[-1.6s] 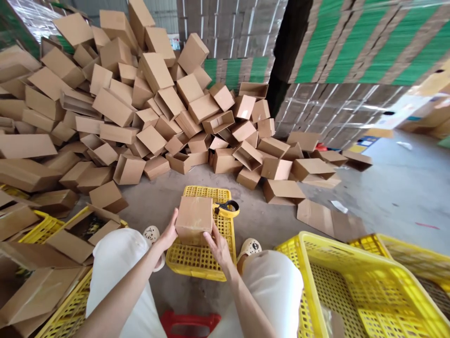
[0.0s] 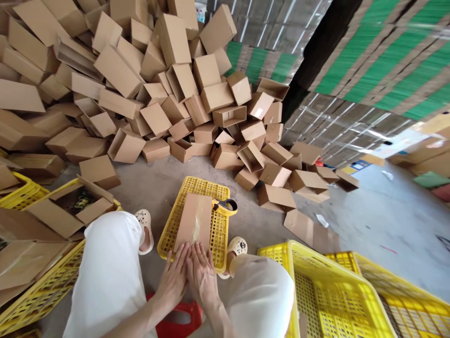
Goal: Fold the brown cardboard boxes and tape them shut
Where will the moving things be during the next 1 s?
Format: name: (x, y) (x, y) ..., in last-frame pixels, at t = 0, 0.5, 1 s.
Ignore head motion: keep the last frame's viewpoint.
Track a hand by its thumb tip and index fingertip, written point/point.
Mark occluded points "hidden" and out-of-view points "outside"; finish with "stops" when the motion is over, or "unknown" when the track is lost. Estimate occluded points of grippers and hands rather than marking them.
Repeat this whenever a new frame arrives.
right hand: (192, 259)/(190, 244) (195, 204)/(197, 198) (190, 233)/(191, 223)

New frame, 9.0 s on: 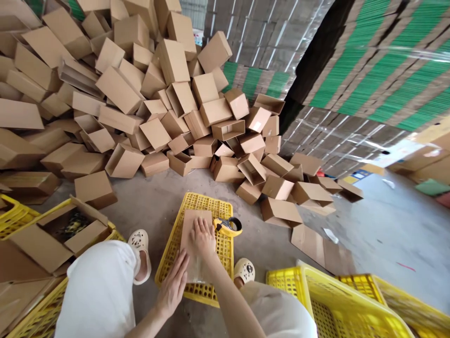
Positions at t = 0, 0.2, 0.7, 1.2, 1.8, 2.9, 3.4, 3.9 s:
small taped brown cardboard box: (196, 246) (197, 245) (196, 248) (196, 249) (201, 266) (199, 266) (198, 264) (199, 261)
left hand: (183, 272)/(188, 255) (183, 271)/(189, 252) (183, 274)/(187, 254) (181, 276)/(181, 254) (196, 251)/(199, 232) (199, 232)/(202, 227) (199, 237)/(202, 222) (192, 270)/(196, 231)
right hand: (193, 230)/(195, 219) (193, 216)/(196, 206) (192, 297)/(191, 275) (205, 287)/(203, 271) (215, 272)/(215, 250) (197, 300)/(192, 275) (212, 231)/(206, 228) (211, 230)/(206, 233)

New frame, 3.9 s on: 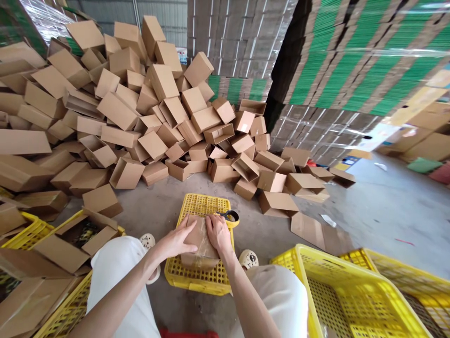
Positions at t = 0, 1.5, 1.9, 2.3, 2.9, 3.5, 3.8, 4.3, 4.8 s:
left hand: (195, 249)/(195, 220) (199, 247)/(196, 222) (213, 236)/(212, 218) (212, 265)/(217, 242) (209, 219)/(210, 220) (207, 224)/(209, 218) (201, 233)/(206, 217) (202, 223)/(208, 218) (202, 218)/(207, 218)
right hand: (208, 216)/(204, 220) (216, 216)/(212, 214) (218, 215)/(211, 217) (219, 217)/(211, 218) stops

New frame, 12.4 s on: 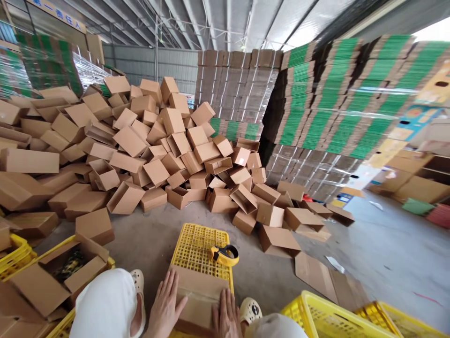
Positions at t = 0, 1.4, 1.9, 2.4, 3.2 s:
small taped brown cardboard box: (198, 300) (191, 304) (192, 304) (194, 305) (187, 300)
right hand: (215, 305)/(219, 290) (223, 298)/(220, 298) (197, 307)/(203, 290) (171, 299)/(172, 282) (213, 293)/(217, 278)

